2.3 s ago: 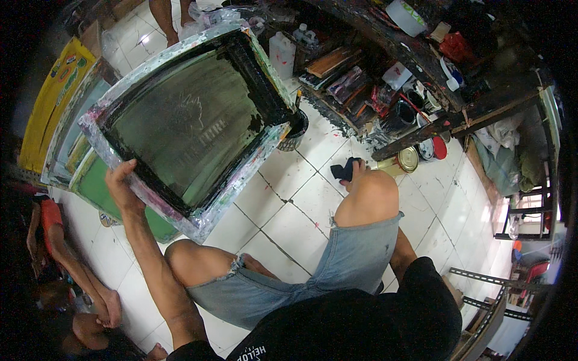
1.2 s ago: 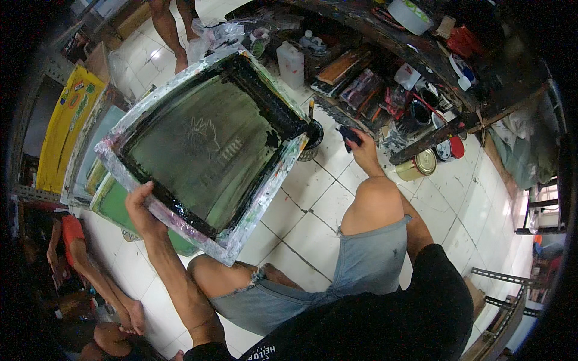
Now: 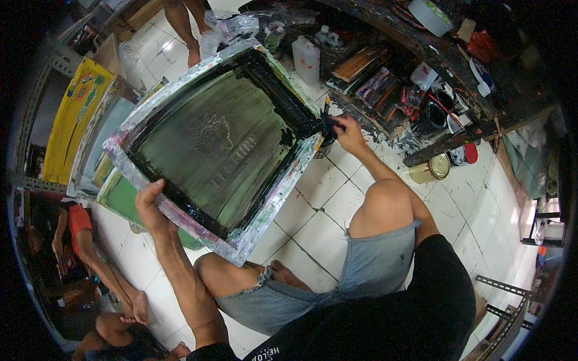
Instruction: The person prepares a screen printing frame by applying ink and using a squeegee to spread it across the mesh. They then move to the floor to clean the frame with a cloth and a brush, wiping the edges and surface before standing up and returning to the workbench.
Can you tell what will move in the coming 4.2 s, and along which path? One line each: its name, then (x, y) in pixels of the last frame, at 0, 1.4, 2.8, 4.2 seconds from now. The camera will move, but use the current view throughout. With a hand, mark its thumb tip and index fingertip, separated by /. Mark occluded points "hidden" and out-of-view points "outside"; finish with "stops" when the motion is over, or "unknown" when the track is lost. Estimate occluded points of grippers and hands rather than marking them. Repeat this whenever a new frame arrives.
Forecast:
ink-stained screen printing frame: (215, 147) (205, 145) (205, 142) (232, 147)
dark cleaning cloth: (330, 126) (292, 17) hidden hidden
black ink can with stick: (322, 146) (322, 146) (322, 146) (375, 141)
left hand: (154, 183)/(157, 180) (167, 189)/(161, 184) (167, 195)/(159, 193) (154, 169)/(157, 166)
right hand: (335, 126)/(332, 117) (294, 23)/(293, 14) (267, 21)/(277, 17) (365, 148)/(407, 128)

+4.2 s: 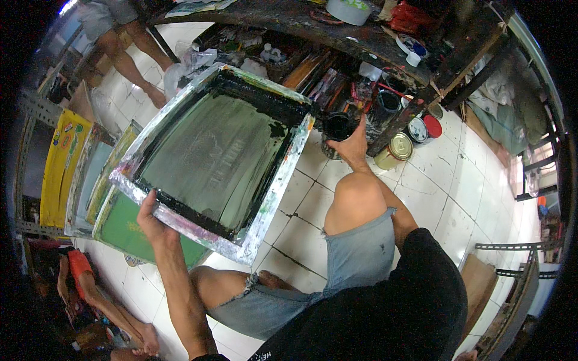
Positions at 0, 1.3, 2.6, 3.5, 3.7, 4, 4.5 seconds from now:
ink-stained screen printing frame: (217, 161) (215, 155) (210, 156) (205, 157) (203, 157) (195, 157) (210, 168)
black ink can with stick: (338, 133) (407, 181) (396, 166) (392, 151) stops
left hand: (150, 192)/(153, 189) (152, 201)/(157, 189) (150, 205)/(153, 195) (147, 210)/(149, 199) (142, 217)/(144, 206) (137, 226)/(138, 213) (128, 237)/(123, 215)
right hand: (331, 142)/(364, 115) (400, 181)/(432, 183) (389, 164)/(421, 166) (386, 180)/(408, 172) (367, 174)/(377, 162) (346, 131)/(347, 114) (305, 84)/(299, 83)

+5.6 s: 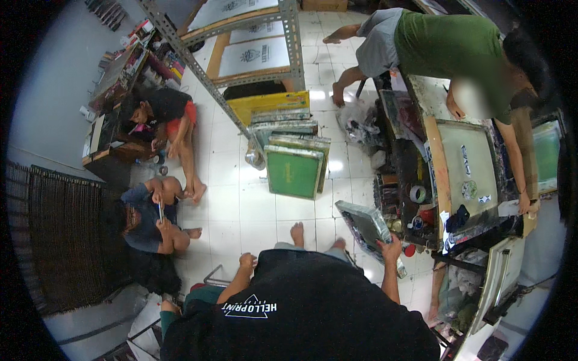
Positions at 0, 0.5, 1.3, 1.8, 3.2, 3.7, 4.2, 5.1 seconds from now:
ink-stained screen printing frame: (363, 227) (367, 238) (373, 243) (375, 243) (378, 255) (378, 247) (378, 243) hidden
left hand: (254, 255)/(252, 251) (263, 261)/(259, 256) (266, 267)/(262, 262) (272, 271)/(270, 267) unknown
right hand: (378, 242)/(388, 236) (380, 251)/(388, 244) (378, 259)/(388, 253) (379, 259)/(389, 252) (376, 270)/(384, 269) (376, 264)/(386, 264) (380, 262)/(388, 260) unknown

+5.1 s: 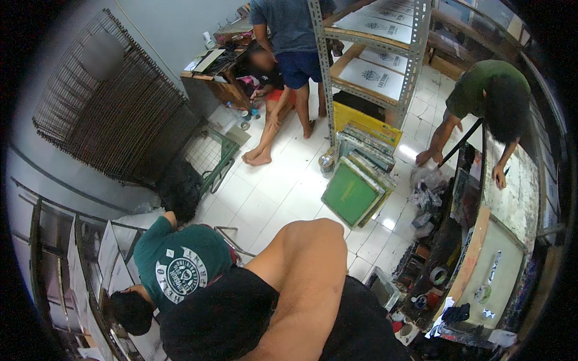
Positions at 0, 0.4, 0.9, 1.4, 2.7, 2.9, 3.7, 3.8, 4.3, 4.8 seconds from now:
ink-stained screen printing frame: hidden hidden hidden (380, 261) (324, 208) (322, 196) hidden hidden hidden hidden
left hand: (213, 325)/(287, 238) (189, 323)/(295, 213) (186, 251)/(431, 101) (188, 154)/(276, 125) (253, 167)/(252, 171) (262, 153)/(262, 157) (285, 112)/(283, 118) (292, 108)/(289, 115) (317, 86)/(315, 90) (321, 60)/(318, 65)

